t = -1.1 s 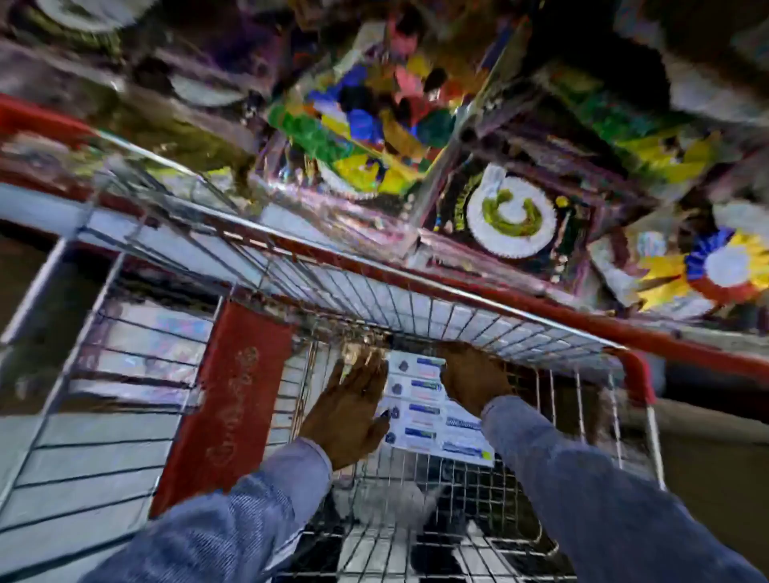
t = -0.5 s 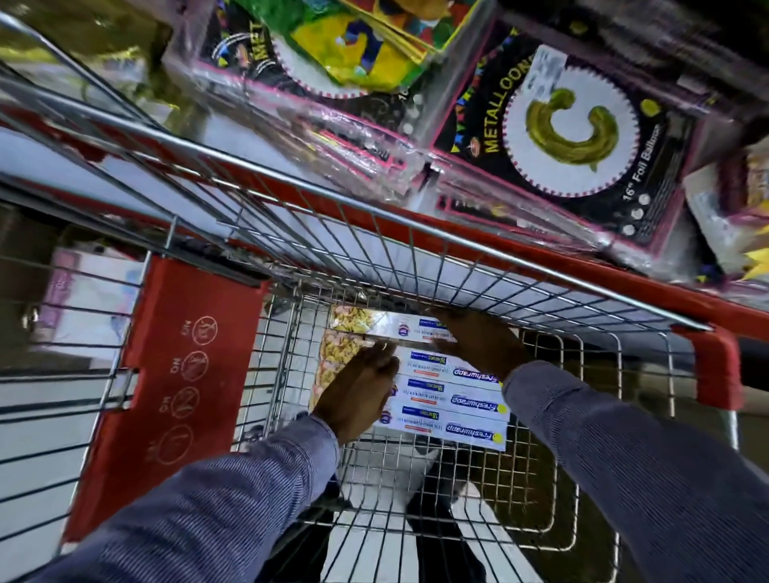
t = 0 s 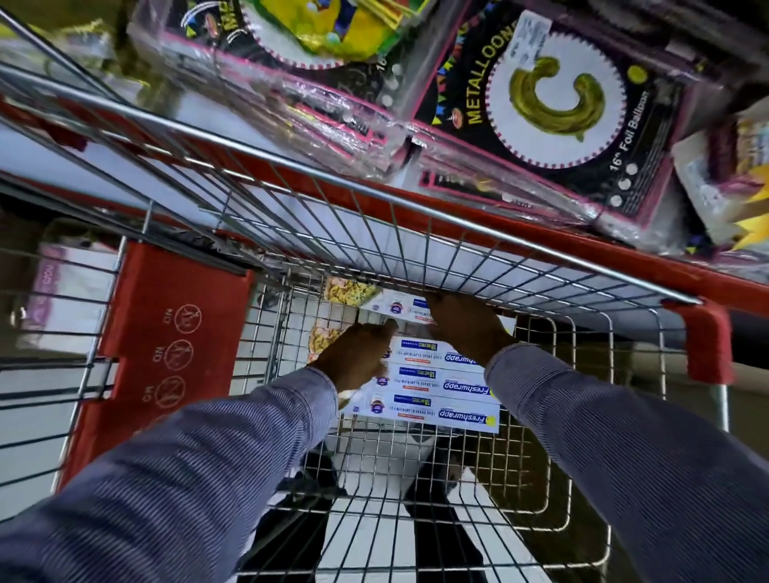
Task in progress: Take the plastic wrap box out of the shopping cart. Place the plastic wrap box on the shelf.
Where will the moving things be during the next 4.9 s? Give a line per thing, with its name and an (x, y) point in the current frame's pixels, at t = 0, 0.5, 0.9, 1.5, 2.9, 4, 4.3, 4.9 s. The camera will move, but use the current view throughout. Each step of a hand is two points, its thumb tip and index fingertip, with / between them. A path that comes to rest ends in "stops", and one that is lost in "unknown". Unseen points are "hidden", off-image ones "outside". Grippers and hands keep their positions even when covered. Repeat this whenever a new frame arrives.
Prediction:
white Freshwrapp box: (417, 308) (426, 308) (517, 164) hidden hidden hidden hidden hidden
left hand: (380, 359)/(390, 318) (379, 382)/(392, 332) outside/(461, 312) unknown

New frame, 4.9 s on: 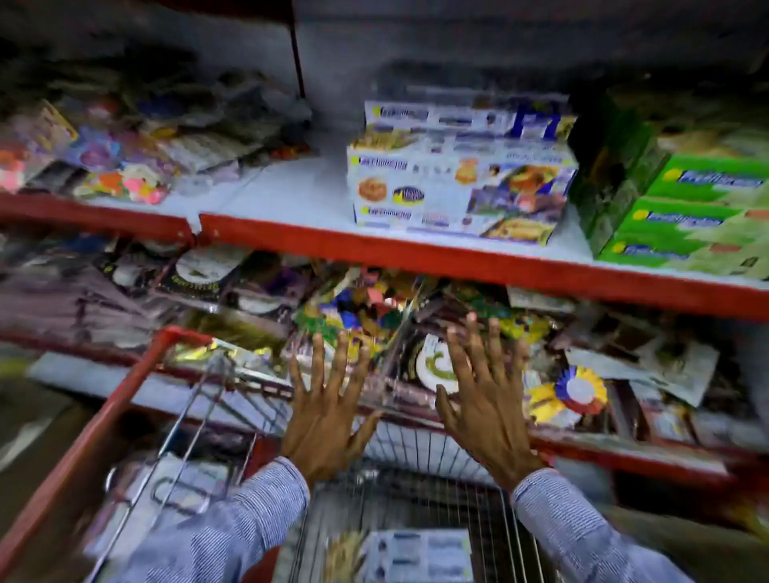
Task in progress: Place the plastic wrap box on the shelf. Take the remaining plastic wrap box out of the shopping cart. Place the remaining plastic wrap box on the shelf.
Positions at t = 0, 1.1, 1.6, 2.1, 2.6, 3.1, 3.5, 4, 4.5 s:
white Freshwrapp box: (400, 542) (400, 518) (401, 494) (400, 360) (475, 103) (470, 84) (495, 57) (506, 48) hidden
white Freshwrapp box: (399, 569) (397, 574) (395, 564) (397, 445) (469, 198) (458, 103) (478, 79) (486, 86) (490, 75)
left hand: (378, 412)/(360, 351) outside/(385, 572) (383, 579)/(394, 547) (396, 449)/(392, 421) (449, 257)/(444, 214) (447, 172)/(448, 149) (470, 140)/(464, 121) (455, 133)/(469, 116) (448, 142)/(465, 106)
right hand: (440, 389)/(452, 333) (413, 540)/(410, 507) (418, 510)/(407, 484) (417, 369)/(417, 347) (474, 166)/(474, 151) (479, 128)/(474, 105) (497, 109)/(484, 99) (496, 142)/(501, 112) (489, 141)/(503, 104)

